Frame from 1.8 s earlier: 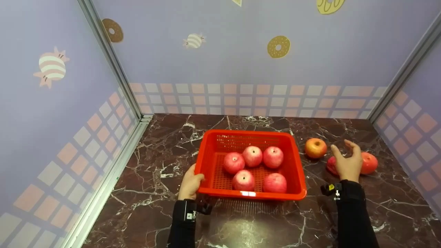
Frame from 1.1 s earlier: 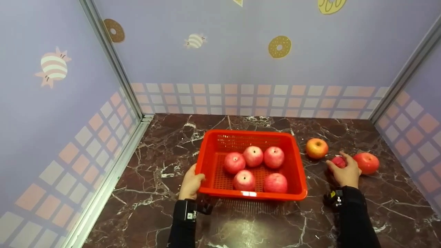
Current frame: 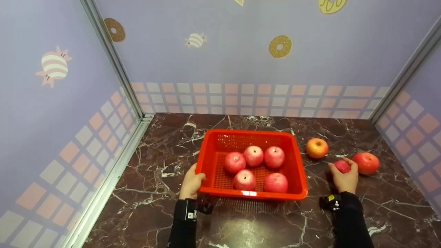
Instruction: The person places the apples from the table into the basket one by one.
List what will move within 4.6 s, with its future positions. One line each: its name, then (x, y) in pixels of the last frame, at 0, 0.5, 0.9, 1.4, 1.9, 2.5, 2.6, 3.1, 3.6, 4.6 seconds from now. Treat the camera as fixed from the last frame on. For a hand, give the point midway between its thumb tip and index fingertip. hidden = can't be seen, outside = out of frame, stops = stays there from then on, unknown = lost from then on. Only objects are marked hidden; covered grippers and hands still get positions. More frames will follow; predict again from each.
dark red apple: (341, 169) (342, 168) (327, 162) (308, 155) (292, 155) (284, 161) (283, 162) (282, 165) (282, 166) (279, 171)
right hand: (335, 158) (337, 154) (322, 149) (300, 146) (281, 151) (272, 160) (272, 160) (272, 161) (271, 161) (273, 156)

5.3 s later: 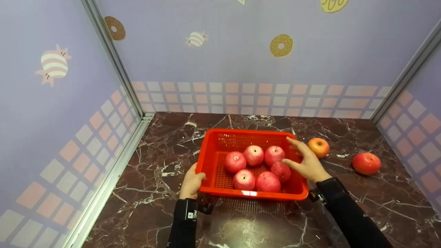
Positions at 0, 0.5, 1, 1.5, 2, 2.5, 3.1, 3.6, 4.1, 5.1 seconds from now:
right hand: (283, 147) (306, 140) (343, 140) (358, 149) (357, 152) (356, 156) (357, 158) (358, 158) (359, 159) (354, 155)

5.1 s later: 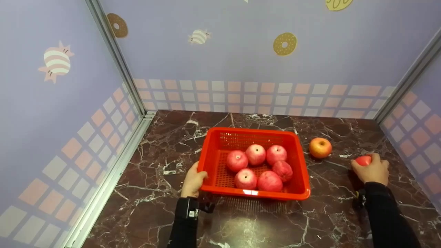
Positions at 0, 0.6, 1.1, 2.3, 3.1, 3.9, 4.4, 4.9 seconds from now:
orange-red apple: (365, 165) (360, 161) (354, 156) (334, 145) (308, 131) (270, 137) (254, 146) (257, 156)
right hand: (357, 155) (352, 151) (345, 146) (326, 137) (301, 123) (260, 131) (244, 141) (247, 155)

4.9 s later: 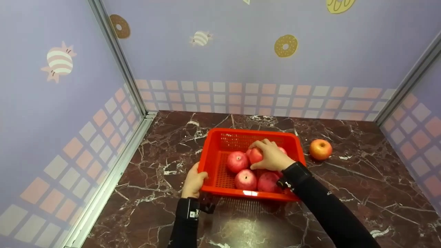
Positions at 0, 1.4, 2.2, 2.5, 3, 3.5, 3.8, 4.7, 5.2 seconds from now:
right hand: (248, 156) (248, 159) (256, 150) (263, 143) (279, 132) (295, 127) (305, 126) (312, 137) (311, 143)

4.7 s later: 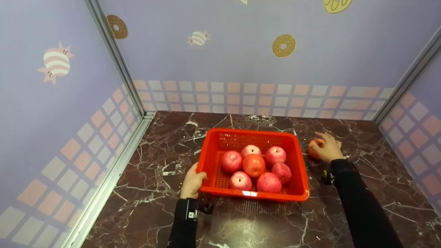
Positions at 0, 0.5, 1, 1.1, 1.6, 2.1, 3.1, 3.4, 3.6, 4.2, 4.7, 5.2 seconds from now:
yellow-red apple: (318, 149) (318, 150) (318, 153) (318, 153) (320, 153) (322, 155) (312, 140) (305, 139) (300, 142) (287, 159) (284, 174) (281, 181)
right hand: (311, 136) (310, 142) (308, 146) (309, 146) (312, 146) (315, 146) (305, 131) (297, 131) (292, 134) (276, 154) (273, 174) (267, 179)

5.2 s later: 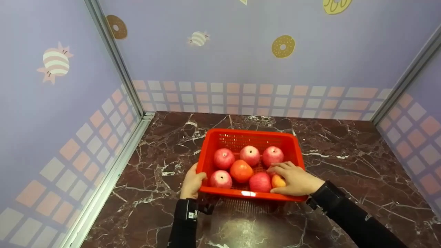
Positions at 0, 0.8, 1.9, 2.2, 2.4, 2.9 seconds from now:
right hand: (266, 179) (265, 173) (267, 169) (270, 167) (271, 165) unknown

